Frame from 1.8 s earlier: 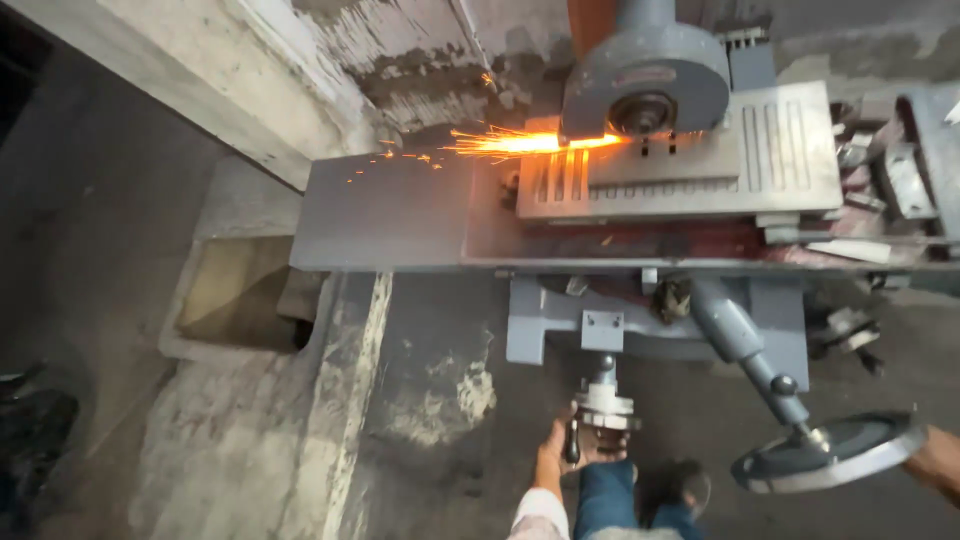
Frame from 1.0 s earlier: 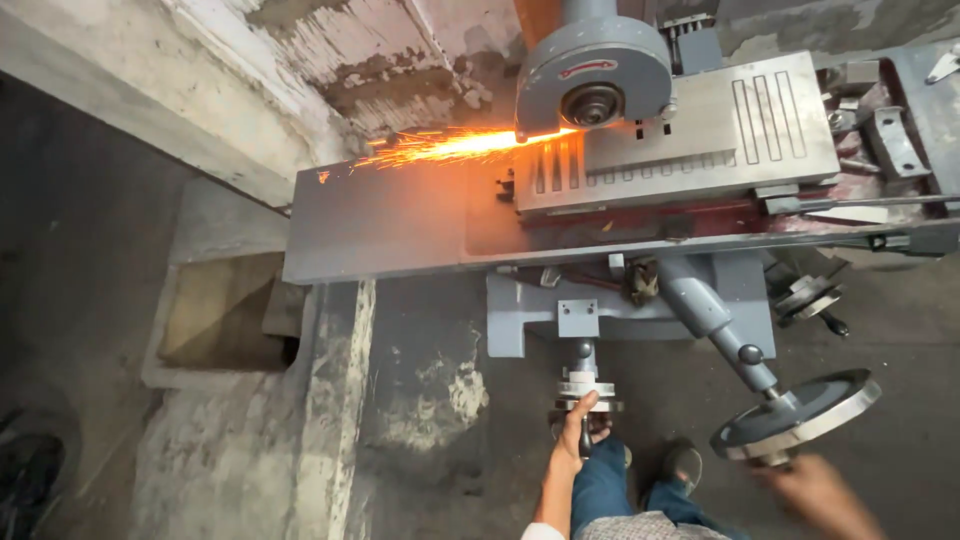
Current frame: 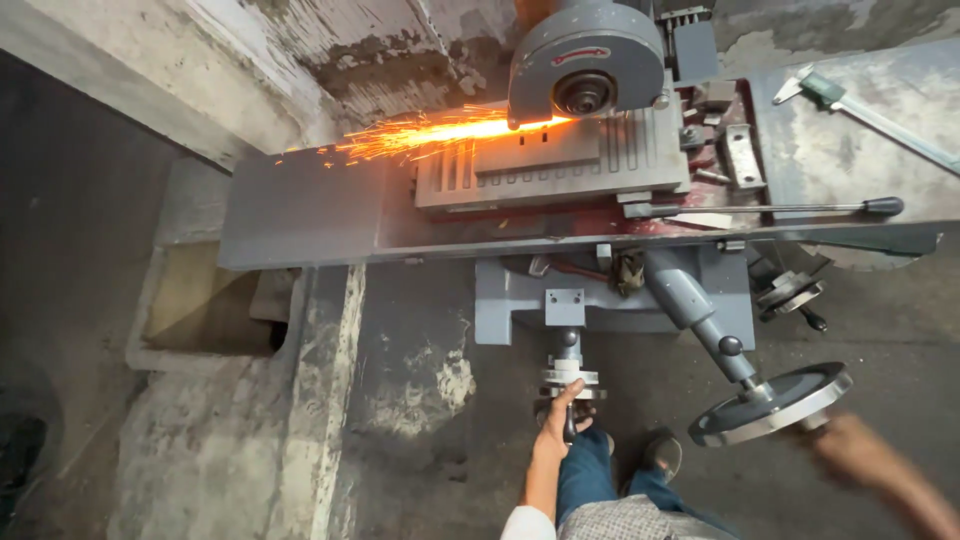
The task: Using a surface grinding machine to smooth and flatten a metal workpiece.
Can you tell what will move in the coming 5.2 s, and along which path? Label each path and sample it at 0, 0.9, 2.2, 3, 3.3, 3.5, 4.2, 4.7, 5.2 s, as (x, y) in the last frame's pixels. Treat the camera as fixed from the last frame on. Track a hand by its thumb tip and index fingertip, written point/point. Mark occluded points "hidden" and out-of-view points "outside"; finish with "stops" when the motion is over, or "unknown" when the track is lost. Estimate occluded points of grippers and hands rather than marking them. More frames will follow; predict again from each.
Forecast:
large gray handwheel with chrome rim: (770, 405) (770, 412) (769, 409) (778, 415) (786, 415) (779, 414) (773, 416) (773, 398) (793, 411)
left hand: (580, 387)/(585, 389) (609, 391)/(586, 373) (610, 402)/(588, 400) (610, 410)/(608, 393) (604, 407)/(581, 389) (604, 406)/(581, 388) (596, 403)/(573, 388) (576, 390)/(540, 383) (564, 404)/(532, 384)
right hand: (809, 441)/(792, 432) (712, 481)/(706, 462) (779, 420)/(785, 413) (771, 463)/(764, 459) (710, 469)/(719, 471) (857, 432)/(848, 428) (770, 421)/(779, 401) (845, 401)/(847, 407) (795, 413)/(799, 400)

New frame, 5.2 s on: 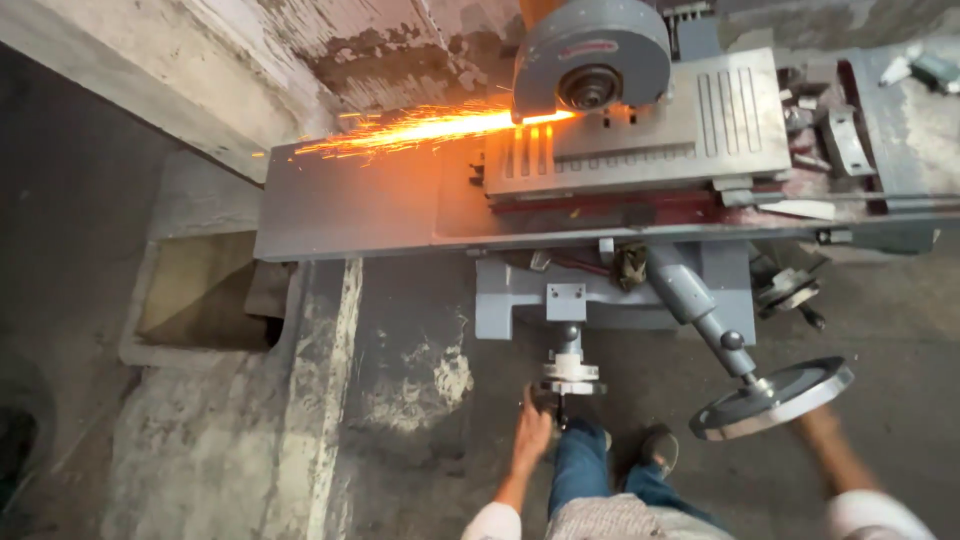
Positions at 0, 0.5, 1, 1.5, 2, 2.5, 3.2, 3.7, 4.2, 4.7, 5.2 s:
large gray handwheel with chrome rim: (771, 397) (788, 411) (782, 403) (776, 398) (769, 402) (765, 388) (771, 388) (782, 391) (770, 390) (770, 395) (772, 400)
left hand: (550, 402)/(518, 384) (516, 381)/(527, 371) (542, 372)/(549, 393) (552, 379)/(534, 381) (553, 392)/(552, 376) (572, 387)/(549, 369) (529, 375)/(546, 392) (544, 381)/(573, 395) (572, 387)/(560, 415) (572, 391)/(574, 406) (570, 387)/(572, 393)
right hand: (774, 400)/(777, 387) (743, 442)/(755, 441) (698, 449)/(717, 462) (817, 393)/(819, 386) (837, 400)/(826, 398) (830, 394)/(830, 399) (836, 369)/(847, 368) (828, 376)/(835, 377) (716, 449)/(723, 453) (693, 449)/(705, 450) (698, 451)/(692, 454)

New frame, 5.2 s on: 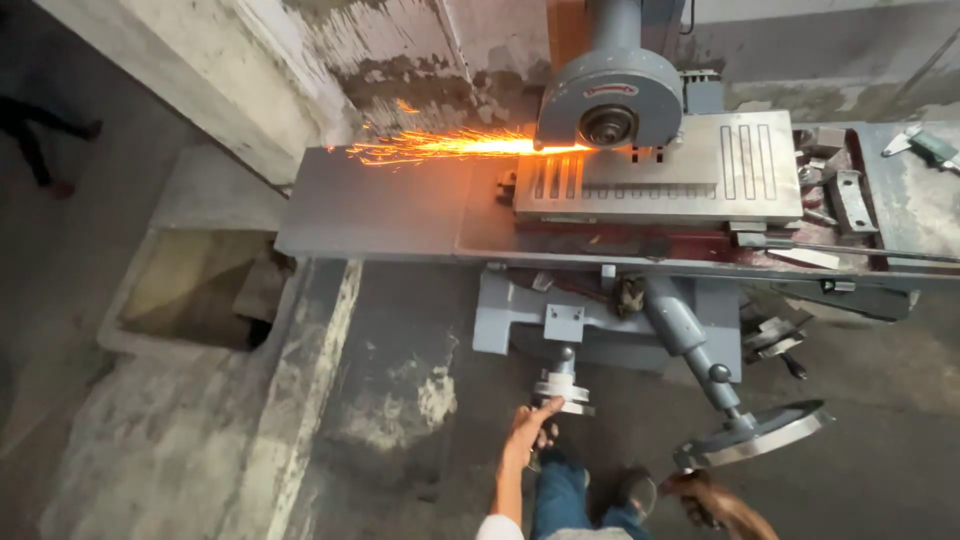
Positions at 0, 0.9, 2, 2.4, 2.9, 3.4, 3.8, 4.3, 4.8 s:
left hand: (559, 398)/(560, 405) (558, 466)/(538, 442) (576, 436)/(569, 416) (574, 415)/(581, 432) (594, 412)/(600, 410) (605, 416)/(604, 406) (601, 417)/(601, 423) (592, 418)/(585, 407) (590, 415)/(583, 405)
right hand: (675, 478)/(669, 481) (796, 423)/(797, 421) (688, 475)/(675, 465) (758, 458)/(755, 457) (747, 437)/(750, 434) (814, 435)/(817, 443) (689, 470)/(690, 472) (690, 475)/(701, 480) (751, 468)/(750, 461)

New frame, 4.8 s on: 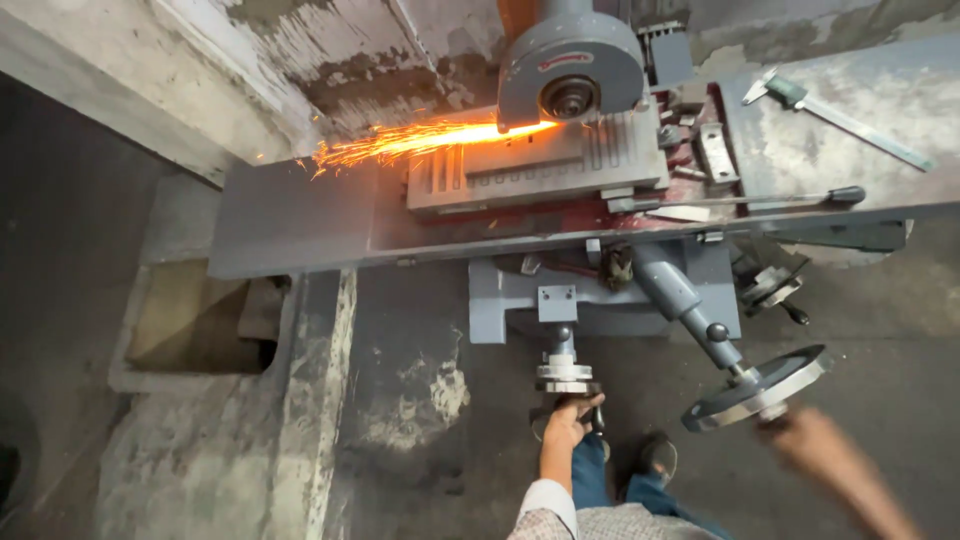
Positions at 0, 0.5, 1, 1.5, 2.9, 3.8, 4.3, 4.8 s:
left hand: (600, 397)/(593, 388) (550, 396)/(549, 394) (534, 368)/(542, 386) (530, 369)/(532, 385) (540, 378)/(547, 378) (503, 383)/(534, 397) (527, 377)/(558, 389) (574, 384)/(570, 400)
right hand: (767, 433)/(765, 426) (809, 392)/(815, 384) (823, 419)/(813, 415) (762, 427)/(770, 425) (801, 399)/(817, 412) (690, 454)/(692, 457) (681, 459)/(681, 451) (789, 434)/(780, 425)

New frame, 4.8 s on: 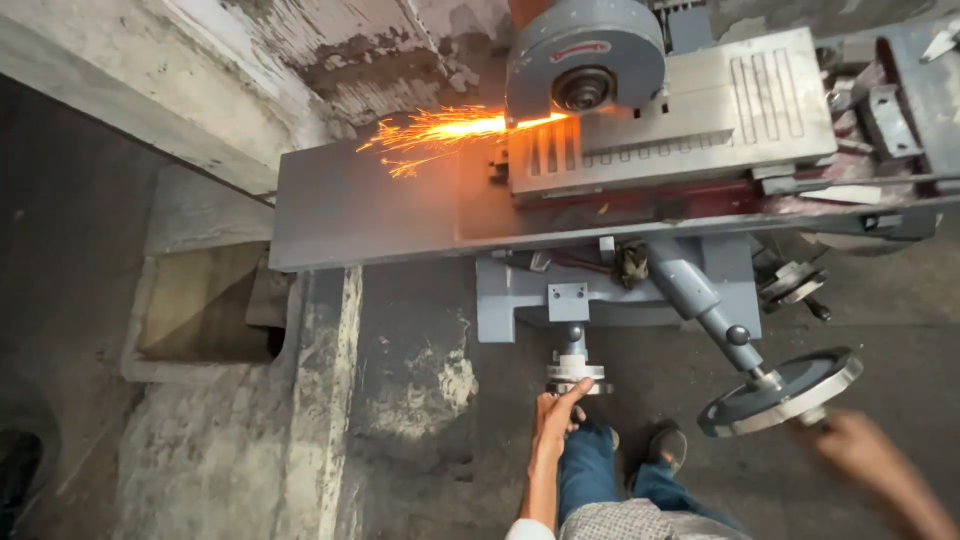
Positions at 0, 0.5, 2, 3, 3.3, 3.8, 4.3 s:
left hand: (588, 383)/(584, 398) (555, 368)/(580, 387) (598, 389)/(586, 377) (615, 382)/(587, 385) (613, 404)/(603, 389) (609, 399)/(590, 374) (603, 392)/(579, 388)
right hand: (809, 437)/(800, 427) (824, 402)/(838, 415) (737, 461)/(742, 455) (723, 459)/(722, 455) (820, 378)/(819, 370) (782, 401)/(783, 386) (682, 451)/(689, 455)

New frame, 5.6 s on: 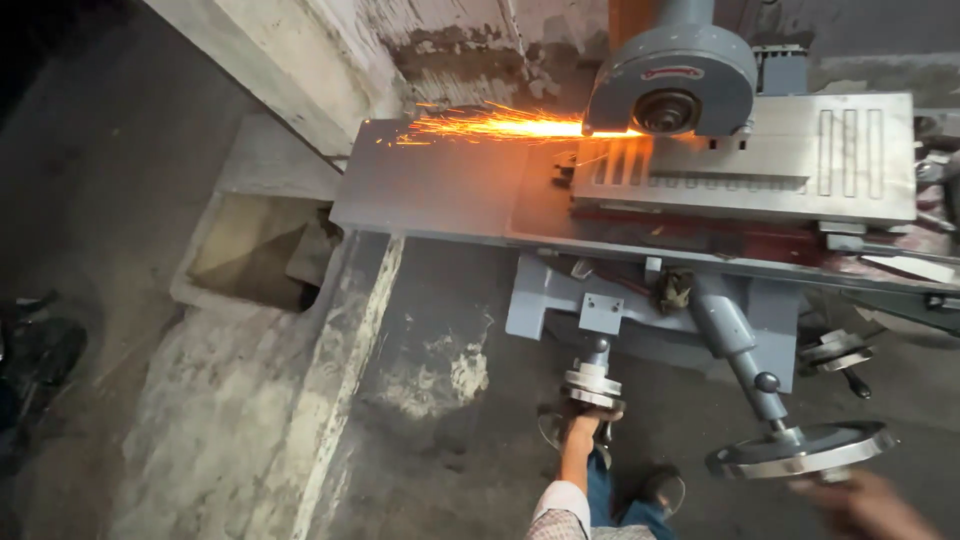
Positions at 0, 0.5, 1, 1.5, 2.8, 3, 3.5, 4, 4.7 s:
large gray handwheel with chrome rim: (799, 451) (826, 453) (816, 452) (822, 461) (797, 440) (802, 441) (817, 451) stops
small chrome handwheel with black handle: (593, 397) (612, 394) (605, 397) (608, 405) (591, 390) (598, 390) (607, 395) stops
left hand: (622, 413)/(600, 396) (613, 402)/(605, 392) (570, 372)/(575, 391) (576, 379)/(582, 393) (555, 364)/(577, 383) (568, 370)/(570, 376) (576, 364)/(601, 384) (591, 392)/(588, 379) (585, 380)/(584, 378)
right hand: (801, 486)/(803, 482) (732, 509)/(733, 498) (730, 484)/(736, 484) (741, 515)/(731, 494) (767, 480)/(774, 488) (880, 453)/(881, 456) (789, 464)/(798, 471) (819, 469)/(822, 448) (870, 509)/(850, 489)

